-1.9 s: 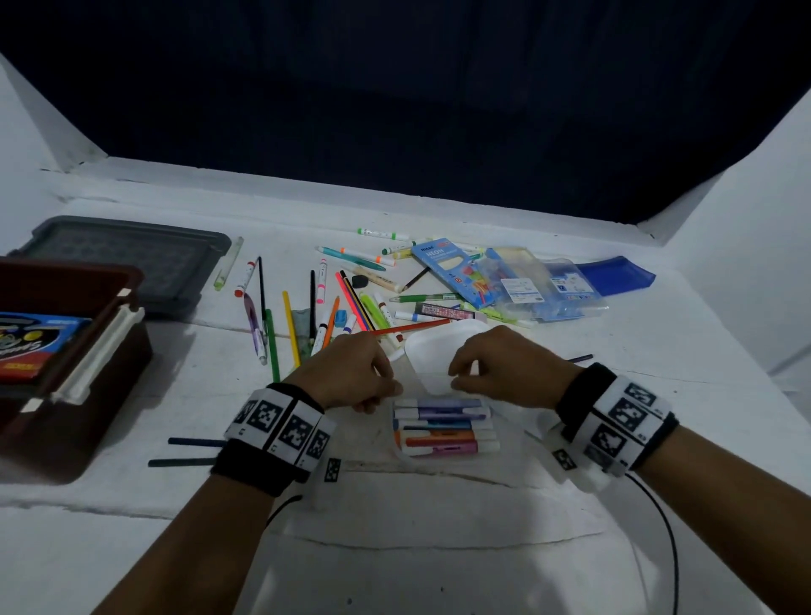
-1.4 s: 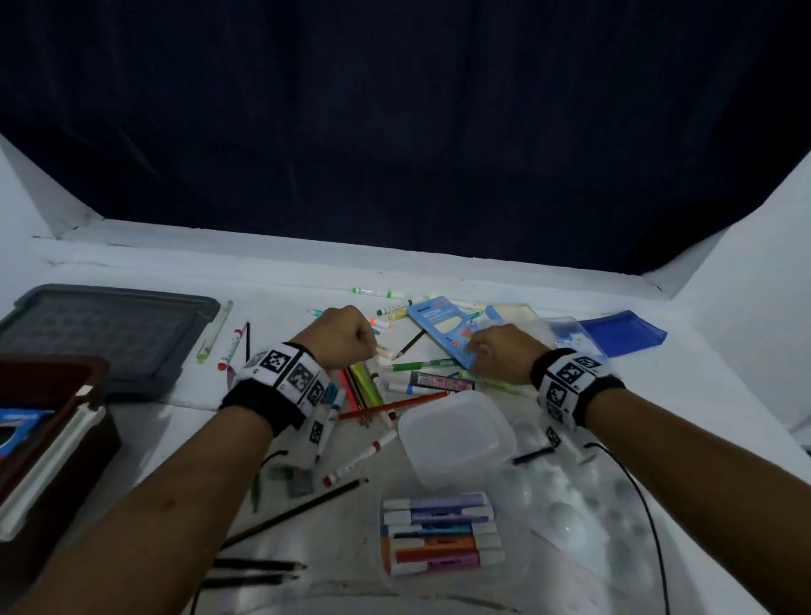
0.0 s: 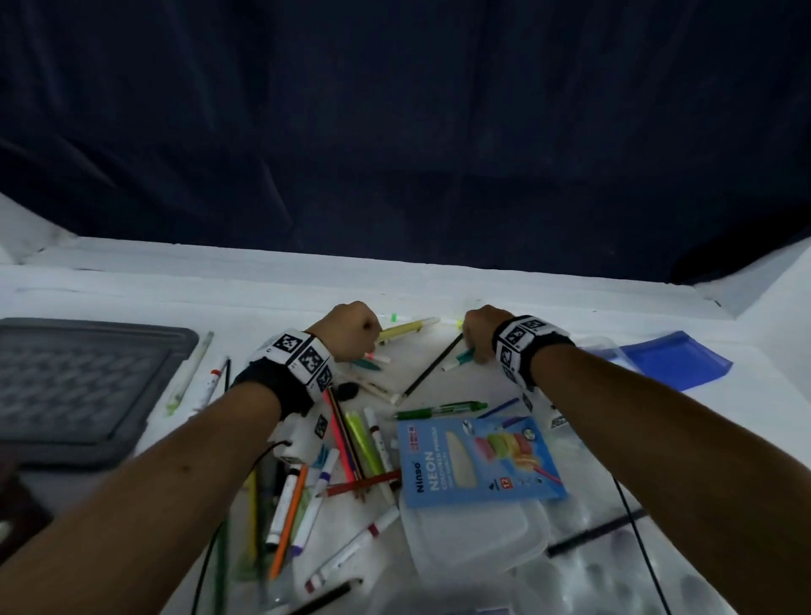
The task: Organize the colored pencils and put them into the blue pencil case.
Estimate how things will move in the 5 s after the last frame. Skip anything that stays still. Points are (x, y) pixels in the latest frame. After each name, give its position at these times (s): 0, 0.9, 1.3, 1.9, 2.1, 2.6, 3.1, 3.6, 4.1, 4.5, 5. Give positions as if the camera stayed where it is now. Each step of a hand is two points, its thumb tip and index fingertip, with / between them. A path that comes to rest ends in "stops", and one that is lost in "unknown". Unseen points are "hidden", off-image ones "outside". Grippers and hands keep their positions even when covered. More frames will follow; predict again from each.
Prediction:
pastel yellow highlighter: (404, 330) (418, 550) outside outside outside outside outside outside outside outside outside
teal highlighter: (459, 360) (572, 563) outside outside outside outside outside outside outside outside outside
left hand: (369, 327)/(368, 347) (453, 507)/(416, 505) outside outside outside outside outside/(452, 610) outside outside outside/(442, 614) outside/(445, 614)
right hand: (487, 355)/(481, 349) (570, 569)/(580, 587) outside outside outside outside outside outside outside outside outside

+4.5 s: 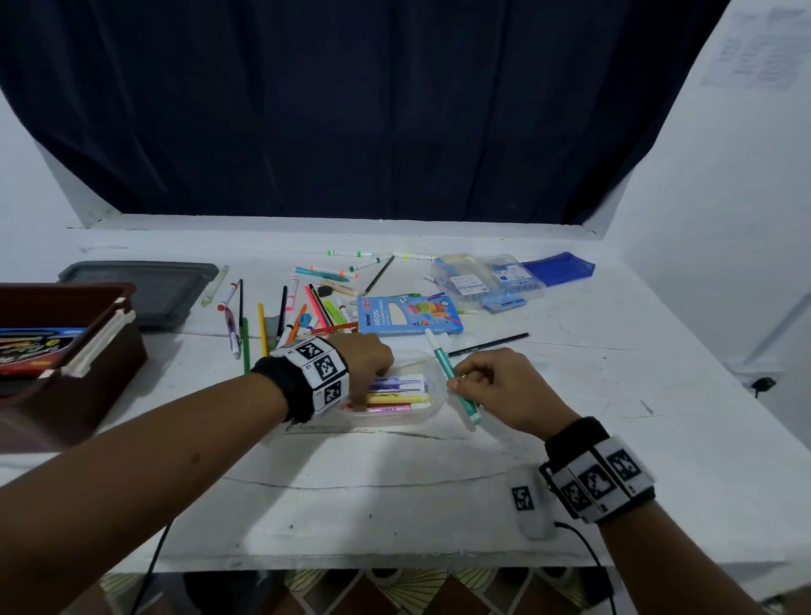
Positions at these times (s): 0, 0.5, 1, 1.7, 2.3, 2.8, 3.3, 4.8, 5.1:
blue neon colored pencil box: (409, 314) (409, 314) (409, 314) (409, 314) (409, 314) (409, 314) (412, 317) (368, 306) (368, 306)
teal highlighter: (451, 375) (442, 369) (394, 401) (375, 407) (386, 410) stops
purple highlighter: hidden hidden hidden hidden hidden hidden hidden (426, 278) (404, 283)
clear plastic case with white label: (466, 281) (466, 281) (466, 281) (466, 281) (466, 281) (466, 281) (457, 284) (493, 351) (493, 351)
light blue and cream box: (457, 265) (457, 265) (457, 265) (457, 265) (457, 265) (457, 265) (457, 265) (467, 282) (499, 279)
left hand: (367, 407)/(381, 372) (380, 401)/(383, 371) (340, 372)/(340, 354) (338, 375)/(331, 366) (336, 375)/(330, 366) (335, 348)/(332, 355) (390, 326)/(390, 304) (407, 277)/(407, 272) (386, 281)/(386, 279)
right hand: (449, 380)/(452, 382) (441, 376)/(443, 372) (410, 395)/(403, 392) (395, 396)/(398, 400) (392, 395)/(384, 382) (388, 362)/(384, 354) (464, 318)/(459, 281) (476, 284)/(447, 285) (475, 272)/(488, 276)

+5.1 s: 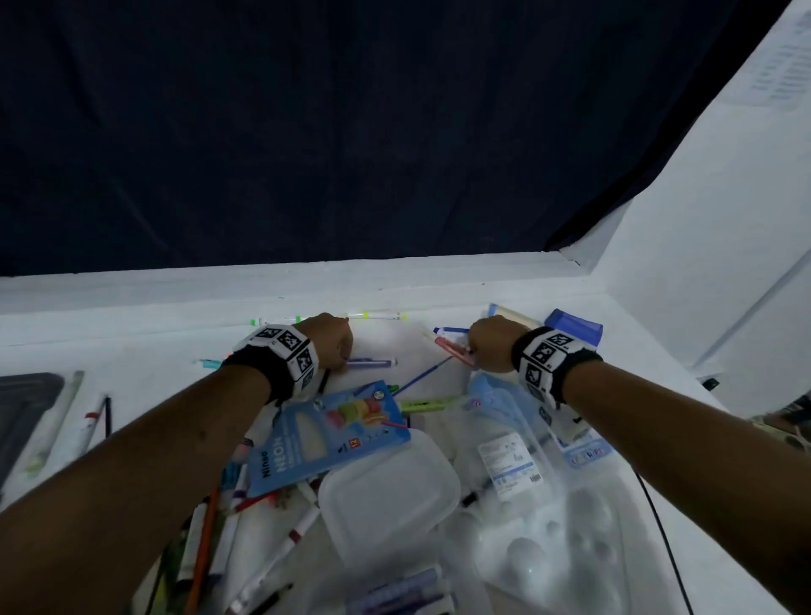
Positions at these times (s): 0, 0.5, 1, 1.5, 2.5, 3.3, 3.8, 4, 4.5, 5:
purple highlighter: (370, 364) (373, 365) (368, 359) (364, 347) outside (407, 613) outside stops
coral pink highlighter: (452, 350) (437, 344) (423, 352) (420, 327) outside outside outside outside outside outside
light blue and cream box: (504, 361) (466, 380) stops
left hand: (344, 366)/(343, 360) (349, 373)/(346, 363) (341, 365)/(340, 361) (335, 360)/(328, 360) outside outside/(370, 614) (379, 606)/(366, 575) outside outside outside/(303, 593)
right hand: (469, 348)/(491, 358) (433, 340)/(450, 346) (426, 360)/(437, 350) (424, 305)/(434, 307) outside outside outside outside (532, 598)/(525, 583) outside/(435, 607)

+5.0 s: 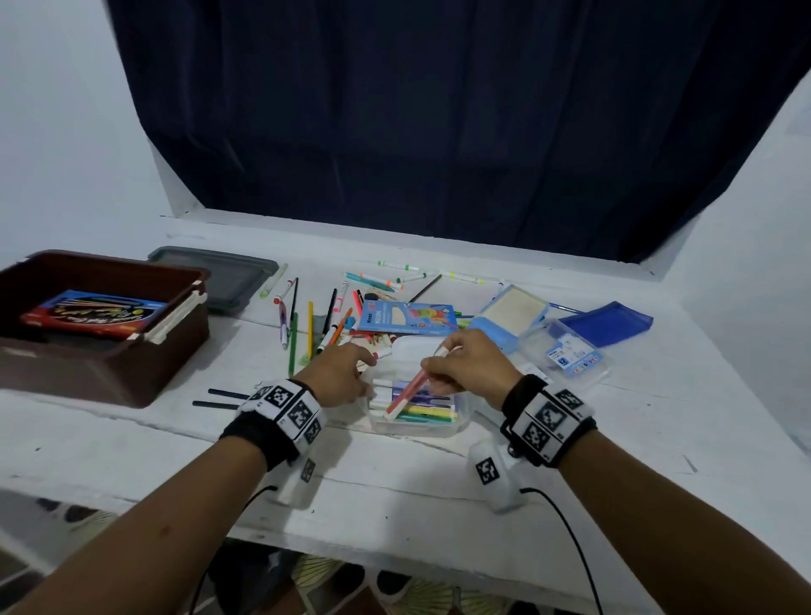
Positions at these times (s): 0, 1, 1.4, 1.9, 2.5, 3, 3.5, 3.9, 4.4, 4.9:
blue neon colored pencil box: (408, 318) (408, 318) (408, 318) (408, 318) (391, 316) (426, 297) (437, 293) (427, 311) stops
coral pink highlighter: (414, 384) (403, 413) (413, 415) stops
neon yellow-green highlighter: hidden hidden hidden hidden hidden (377, 320) (377, 320) (374, 315) (393, 280) (464, 286)
left hand: (371, 388)/(375, 360) (373, 392)/(373, 365) (373, 393)/(374, 366) (375, 387)/(375, 363) (330, 333)/(335, 330) (326, 342)/(330, 321) (320, 340)/(321, 325) (315, 328)/(317, 325) (314, 328)/(314, 326) (333, 331)/(326, 321)
right hand: (425, 362)/(438, 360) (429, 408)/(423, 409) (416, 399)/(409, 396) (412, 392)/(409, 386) (418, 332)/(414, 320) (442, 316)/(447, 314) (446, 301)/(443, 300) (369, 319)/(386, 317) (389, 277)/(396, 281) (461, 296)/(468, 292)

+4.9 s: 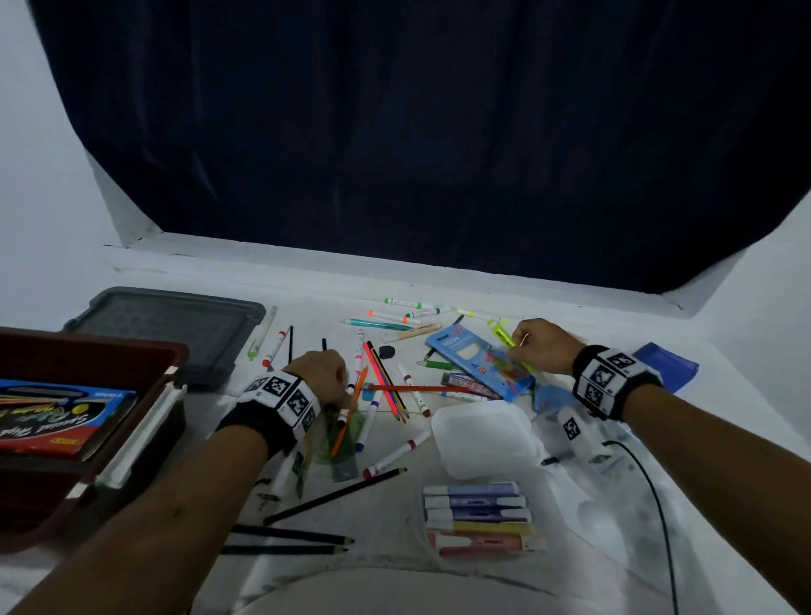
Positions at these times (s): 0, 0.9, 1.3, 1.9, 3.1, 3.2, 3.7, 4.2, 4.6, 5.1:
blue neon colored pencil box: (479, 360) (479, 360) (479, 360) (479, 360) (479, 360) (479, 360) (479, 360) (479, 360) (479, 360) (445, 389)
neon yellow-green highlighter: (508, 341) (467, 386) (514, 328) (565, 431) (453, 495) (449, 493) (444, 498) (440, 501) (474, 503) (474, 503)
pale peach highlighter: (414, 334) (425, 320) (406, 299) (501, 484) (486, 527) stops
left hand: (352, 403)/(341, 388) (403, 330)/(403, 327) (383, 320)/(388, 311) (463, 499)/(467, 474) (422, 505)/(410, 491) (420, 504)/(407, 485) (415, 502)/(405, 481) (412, 502)/(404, 479) (365, 489)/(368, 494) (313, 437)/(312, 425)
right hand: (506, 354)/(516, 350) (485, 390)/(479, 381) (526, 342)/(527, 343) (567, 444)/(570, 440) (482, 501)/(470, 492) (480, 491)/(465, 488) (480, 516)/(469, 515) (478, 528)/(459, 518) (461, 501)/(453, 494) (437, 421)/(423, 383)

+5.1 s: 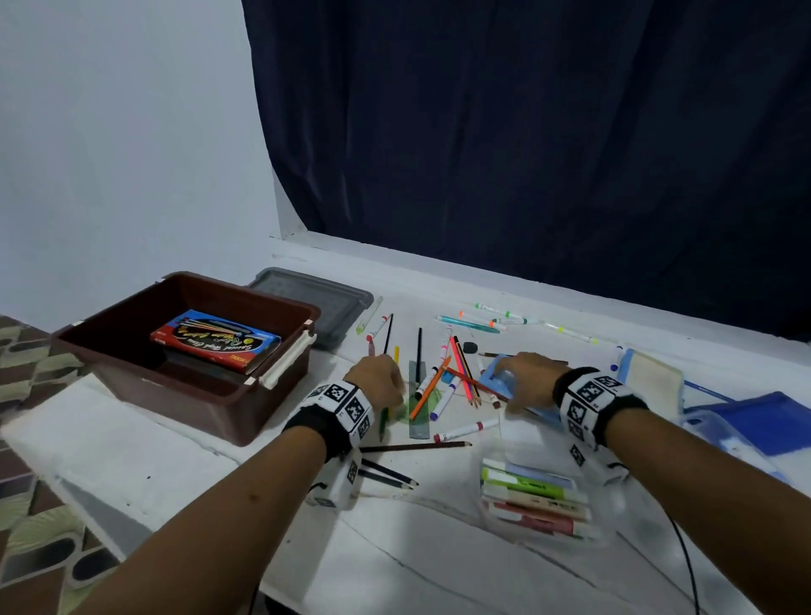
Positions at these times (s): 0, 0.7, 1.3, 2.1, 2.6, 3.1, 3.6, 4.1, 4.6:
blue neon colored pencil box: (517, 387) (608, 350) (574, 394) (519, 369) (494, 358) stops
pale lime highlighter: hidden (598, 413) (598, 413) (598, 413) (587, 396) (578, 406) (580, 383) (659, 356) (734, 487)
translucent white container lid: (539, 444) (539, 444) (539, 444) (557, 443) (547, 433) (551, 436) (548, 439) (553, 426) (556, 366)
light blue and cream box: (650, 387) (650, 387) (650, 387) (665, 387) (656, 381) (656, 381) (623, 374) (626, 388) (626, 388)
clear plastic case with blue label: (729, 441) (726, 442) (724, 442) (749, 447) (768, 450) stops
left hand: (397, 398)/(397, 390) (446, 407)/(451, 410) (548, 436)/(562, 417) (529, 451)/(548, 421) (495, 426)/(498, 409) (506, 446)/(532, 425) (503, 447)/(526, 425) (517, 436)/(529, 417) (540, 362)/(541, 366)
right hand: (505, 411)/(497, 377) (641, 361)/(624, 348) (651, 482)/(651, 435) (637, 427)/(614, 402) (619, 419)/(618, 409) (605, 407)/(606, 406) (595, 382)/(598, 384) (671, 340)/(674, 345) (734, 507)/(749, 501)

